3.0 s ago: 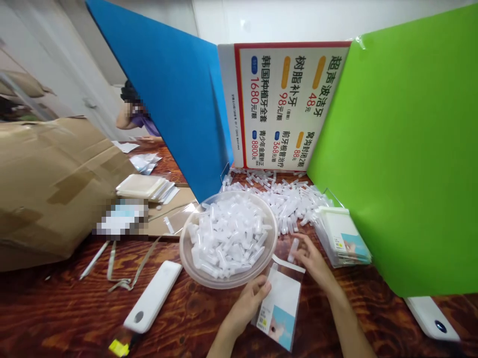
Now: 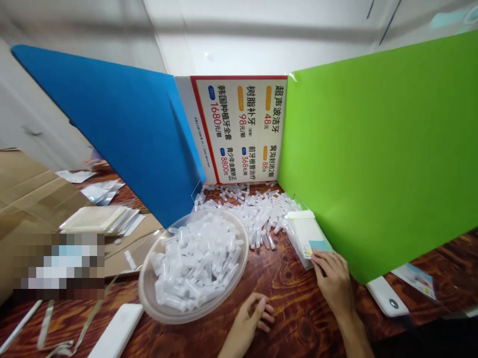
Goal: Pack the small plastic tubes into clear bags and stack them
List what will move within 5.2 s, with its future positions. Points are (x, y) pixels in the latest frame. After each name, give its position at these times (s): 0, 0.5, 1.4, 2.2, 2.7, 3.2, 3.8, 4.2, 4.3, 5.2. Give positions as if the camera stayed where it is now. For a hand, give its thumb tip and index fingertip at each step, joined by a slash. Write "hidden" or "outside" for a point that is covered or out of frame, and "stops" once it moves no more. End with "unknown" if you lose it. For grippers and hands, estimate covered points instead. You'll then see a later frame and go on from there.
clear bag with printed card: (310, 239) (262, 290) (261, 321) (249, 323) (246, 332) outside (253, 338) (263, 337) (264, 336) (429, 264)
clear bag with printed card: hidden hidden (273, 330) (258, 299) (258, 299) (258, 299) (258, 299) (258, 299) (258, 299) (259, 310)
small plastic tube: hidden hidden hidden (263, 247) (247, 285) hidden hidden hidden hidden hidden
left hand: (263, 297)/(268, 304) (261, 282)/(264, 282) (265, 305)/(261, 322) (247, 300)/(253, 293) (241, 320)/(253, 311) outside/(216, 334) (252, 312)/(259, 298) (264, 313)/(268, 302) (268, 315)/(270, 307) (251, 298)/(248, 275)
right hand: (314, 259)/(309, 257) (276, 272)/(270, 273) (279, 265)/(277, 261) (268, 247)/(266, 243) (248, 287)/(253, 291) (193, 292)/(187, 282) (268, 283)/(268, 283) (290, 277)/(267, 292) (278, 289)/(260, 294) (445, 286)/(455, 277)

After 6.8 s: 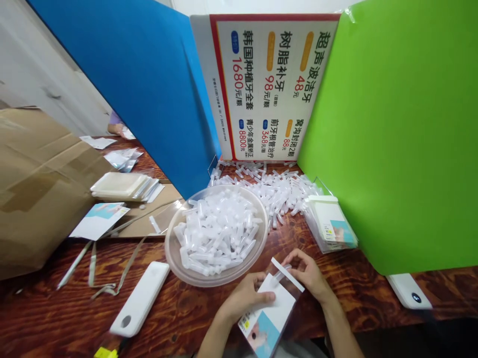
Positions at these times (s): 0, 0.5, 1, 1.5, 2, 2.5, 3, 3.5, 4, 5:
clear bag with printed card: (270, 310) (263, 307) (264, 307) (252, 314) (241, 322) (271, 294) (455, 331) hidden hidden hidden
clear bag with printed card: (332, 221) (332, 221) (332, 221) (332, 221) (332, 221) (332, 221) (332, 221) (332, 221) (332, 225) (264, 298)
small plastic tube: hidden (272, 226) (275, 254) hidden hidden hidden hidden hidden hidden hidden
small plastic tube: hidden hidden hidden (246, 226) (254, 240) hidden hidden hidden hidden hidden
left hand: (278, 300)/(278, 290) (265, 278)/(268, 282) (263, 278)/(268, 282) (250, 291)/(260, 290) (234, 294)/(246, 283) (267, 279)/(273, 277) (289, 279)/(288, 272) (288, 276)/(289, 274) (289, 264)/(290, 268) (263, 287)/(259, 293)
right hand: (284, 270)/(286, 266) (270, 229)/(267, 229) (274, 258)/(275, 245) (244, 231)/(247, 235) (249, 232)/(257, 229) (291, 277)/(281, 276) (476, 317)/outside (338, 243)/(334, 233) (335, 253)/(329, 247) (275, 250)/(273, 241)

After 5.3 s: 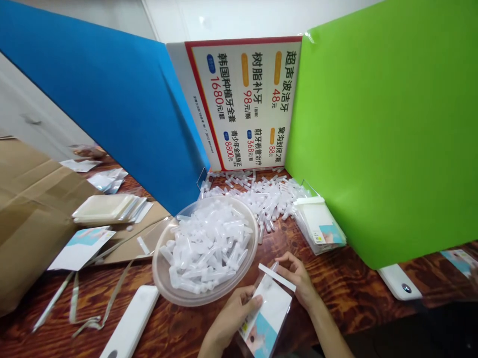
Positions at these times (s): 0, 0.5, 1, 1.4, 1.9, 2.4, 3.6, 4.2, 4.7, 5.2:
clear bag with printed card: (267, 311) (258, 324) (258, 325) (255, 332) (239, 335) (244, 324) (281, 326) (396, 341) (430, 306) (469, 266)
left hand: (264, 297)/(264, 308) (264, 295)/(264, 297) (257, 306)/(262, 293) (257, 313)/(265, 306) (244, 322)/(244, 296) (244, 309)/(245, 289) (285, 293)/(285, 296) (289, 285)/(286, 272) (287, 285)/(287, 285) (252, 273)/(253, 260)
right hand: (276, 269)/(278, 264) (256, 290)/(255, 295) (262, 241)/(258, 240) (259, 292)/(261, 295) (236, 257)/(229, 262) (234, 259)/(228, 261) (301, 280)/(293, 287) (393, 304)/(388, 305) (441, 278)/(437, 262) (327, 249)/(321, 241)

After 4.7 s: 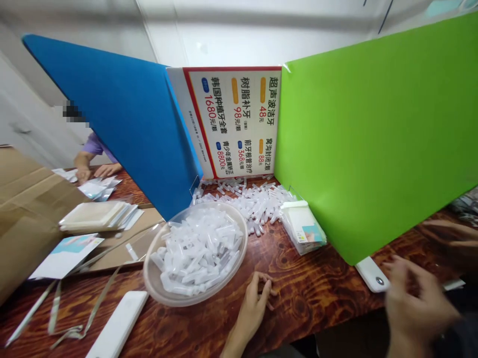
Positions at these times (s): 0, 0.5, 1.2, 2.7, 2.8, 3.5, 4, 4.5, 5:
clear bag with printed card: (390, 289) (414, 250) hidden hidden hidden hidden hidden hidden hidden
clear bag with printed card: (303, 224) (302, 225) (261, 276) (253, 302) (251, 305) (241, 320) (237, 333) (259, 314) (263, 301)
clear bag with printed card: hidden hidden (268, 272) (258, 270) stops
left hand: (271, 281)/(272, 283) (238, 271)/(241, 260) (259, 272)/(259, 268) (247, 288)/(249, 291) (244, 290)/(246, 291) (232, 302)/(239, 298) (238, 320)/(240, 304) (262, 301)/(259, 291) (266, 285)/(263, 282)
right hand: (392, 260)/(390, 248) (308, 247)/(302, 239) (263, 269)/(264, 276) (253, 228)/(250, 225) (254, 231)/(251, 226) (226, 251)/(226, 254) (240, 242)/(238, 236) (271, 266)/(272, 267) (284, 260)/(272, 270)

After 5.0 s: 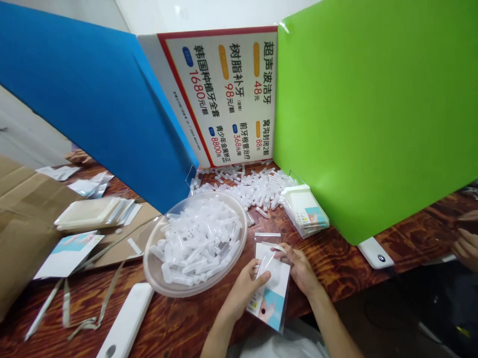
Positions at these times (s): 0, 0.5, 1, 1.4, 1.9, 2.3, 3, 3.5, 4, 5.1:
clear bag with printed card: (269, 286) (322, 289) (420, 220) hidden hidden hidden hidden hidden hidden hidden
clear bag with printed card: (267, 245) (268, 262) (263, 268) (252, 275) (253, 280) (250, 286) (253, 294) (247, 306) (243, 296) (234, 315)
small plastic tube: (262, 213) (262, 213) (262, 213) (262, 213) (270, 237) hidden hidden hidden hidden hidden
left hand: (271, 272)/(268, 268) (275, 264)/(271, 255) (255, 274)/(247, 249) (250, 275)/(248, 268) (249, 272)/(248, 279) (245, 278)/(243, 285) (255, 281)/(260, 279) (250, 287)/(251, 293) (243, 288)/(249, 277) (229, 293)/(241, 276)
right hand: (288, 247)/(276, 256) (324, 258)/(317, 257) (437, 239)/(452, 238) (279, 225)/(273, 221) (270, 230)/(267, 233) (257, 240)/(255, 242) (258, 260)/(263, 252) (243, 268)/(243, 271) (246, 228)/(246, 220) (231, 237)/(232, 237)

